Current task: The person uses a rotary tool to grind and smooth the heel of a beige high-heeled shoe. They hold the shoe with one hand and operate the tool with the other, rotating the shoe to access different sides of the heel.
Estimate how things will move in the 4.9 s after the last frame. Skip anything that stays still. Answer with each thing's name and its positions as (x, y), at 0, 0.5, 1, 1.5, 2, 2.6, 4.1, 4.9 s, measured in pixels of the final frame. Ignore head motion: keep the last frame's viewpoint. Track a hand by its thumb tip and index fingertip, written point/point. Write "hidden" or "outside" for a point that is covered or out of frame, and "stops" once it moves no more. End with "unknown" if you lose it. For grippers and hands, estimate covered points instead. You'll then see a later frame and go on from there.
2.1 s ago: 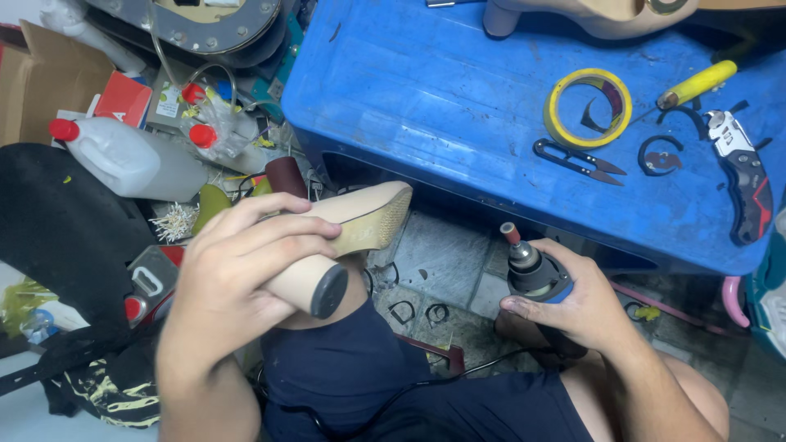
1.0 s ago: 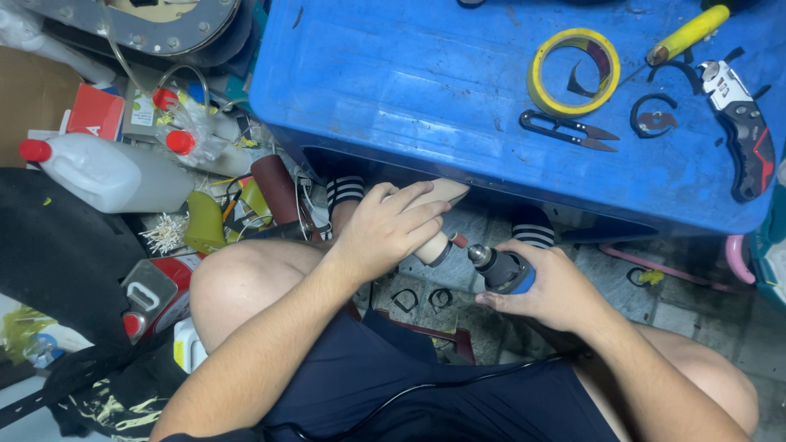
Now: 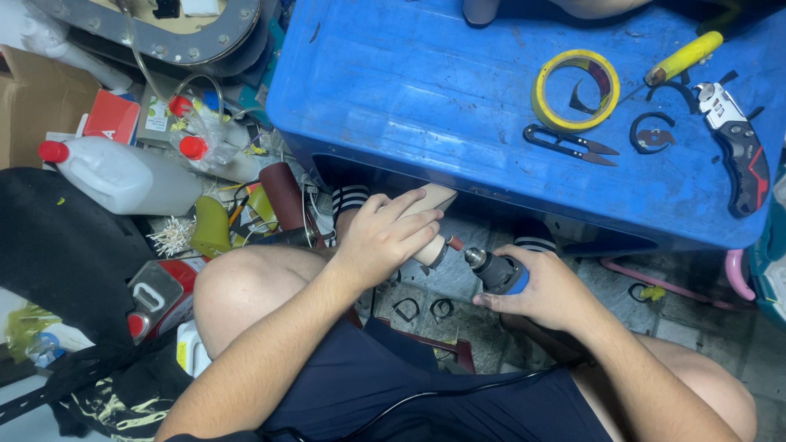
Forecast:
beige high-heeled shoe: (420, 216) (413, 210) (394, 240) (380, 249) (382, 255) (381, 259) (378, 265) (377, 264)
black and blue rotary tool: (500, 273) (491, 268) (477, 293) (459, 315) (466, 308) (467, 314) (469, 320) (465, 331)
left hand: (425, 232)/(430, 225) (418, 228)/(424, 218) (398, 257)/(406, 245) (385, 268)/(393, 255) (390, 271)/(397, 259) (388, 274)/(396, 263) (384, 283)/(396, 268) (384, 285)/(395, 270)
right hand: (474, 306)/(490, 265) (466, 304)/(483, 259) (449, 330)/(468, 286) (432, 354)/(447, 299) (441, 346)/(458, 298) (441, 353)/(459, 303) (443, 358)/(460, 308) (445, 371)/(455, 315)

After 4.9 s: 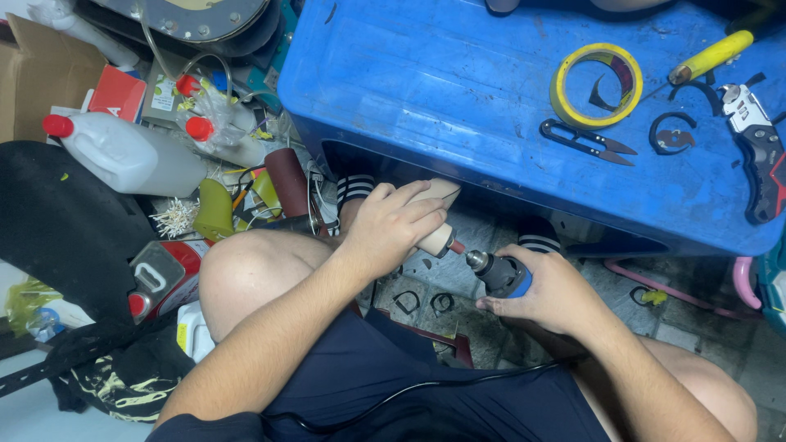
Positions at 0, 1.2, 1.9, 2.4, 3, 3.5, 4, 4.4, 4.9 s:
beige high-heeled shoe: (425, 207) (430, 208) (297, 202) (334, 193) (318, 208) (318, 210) stops
black and blue rotary tool: (502, 275) (525, 261) (535, 259) (495, 268) (450, 270) (445, 272) stops
left hand: (429, 228)/(443, 212) (420, 236)/(439, 211) (286, 242)/(293, 210) (341, 232)/(355, 203) (328, 239)/(345, 219) (330, 245)/(344, 222) stops
right hand: (483, 309)/(492, 263) (494, 293)/(512, 251) (505, 294)/(511, 241) (463, 302)/(479, 245) (420, 314)/(436, 258) (414, 317)/(434, 259) stops

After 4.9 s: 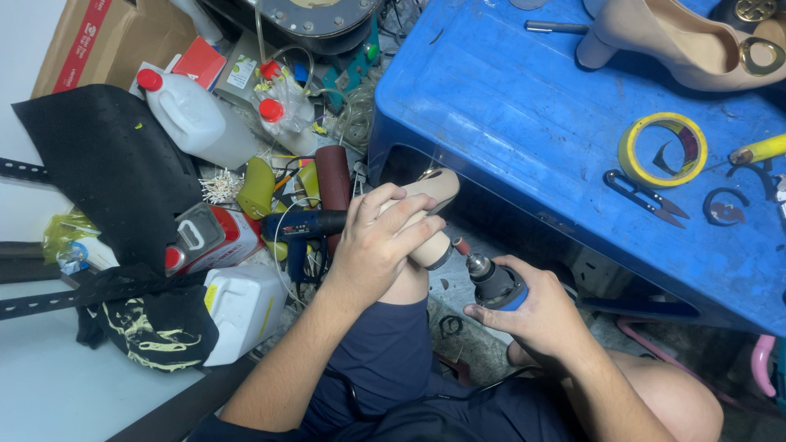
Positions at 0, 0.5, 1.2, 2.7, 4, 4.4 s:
black and blue rotary tool: (496, 285) (496, 288) (495, 294) stops
right hand: (468, 318)/(485, 273) (465, 322)/(482, 276) (466, 330)/(481, 282) (464, 337)/(477, 286) (461, 332)/(480, 285) (462, 330)/(483, 284)

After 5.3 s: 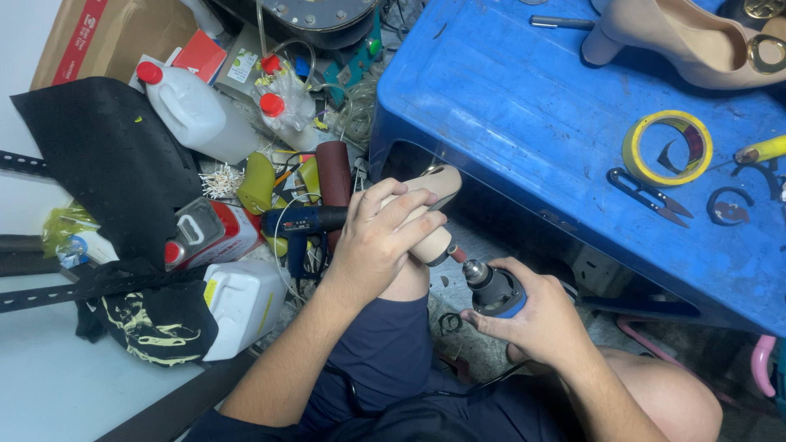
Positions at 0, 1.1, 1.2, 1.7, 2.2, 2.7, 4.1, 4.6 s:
beige high-heeled shoe: (420, 207) (418, 209) (418, 209) (417, 211) (417, 211) (416, 212) (503, 216) (501, 222)
black and blue rotary tool: (495, 290) (496, 291) (498, 288) (494, 292) (492, 297) (491, 297) (576, 278) (564, 288)
left hand: (419, 236)/(440, 218) (418, 242)/(438, 220) (417, 242)/(437, 220) (418, 238)/(438, 222) (416, 239)/(437, 222) (417, 239)/(436, 222) (499, 211)/(519, 194) (504, 210)/(517, 200)
right hand: (462, 321)/(481, 271) (461, 319)/(485, 271) (463, 317)/(489, 270) (464, 324)/(486, 280) (459, 327)/(483, 283) (461, 329)/(480, 283) (545, 300)/(562, 260) (534, 313)/(552, 271)

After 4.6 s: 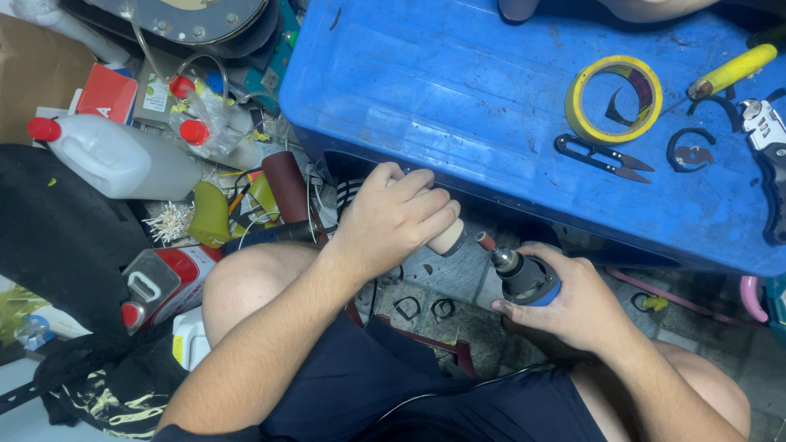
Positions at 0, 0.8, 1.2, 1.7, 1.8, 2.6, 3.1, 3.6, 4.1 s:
beige high-heeled shoe: (440, 230) (442, 210) (441, 210) (443, 209) (443, 209) (448, 209) stops
black and blue rotary tool: (526, 279) (522, 254) (521, 252) (522, 251) (520, 251) (525, 248) (522, 260) (524, 259) (528, 252)
left hand: (441, 215)/(452, 202) (442, 196)/(452, 184) (443, 198)/(453, 184) (444, 197)/(456, 182) (444, 197)/(456, 183) (448, 197)/(460, 183) stops
right hand: (499, 314)/(512, 260) (495, 288)/(507, 239) (490, 284)/(509, 240) (489, 283)/(510, 237) (488, 283)/(508, 237) (494, 281)/(512, 234) (503, 294)/(507, 241) (497, 292)/(510, 239) (497, 285)/(514, 233)

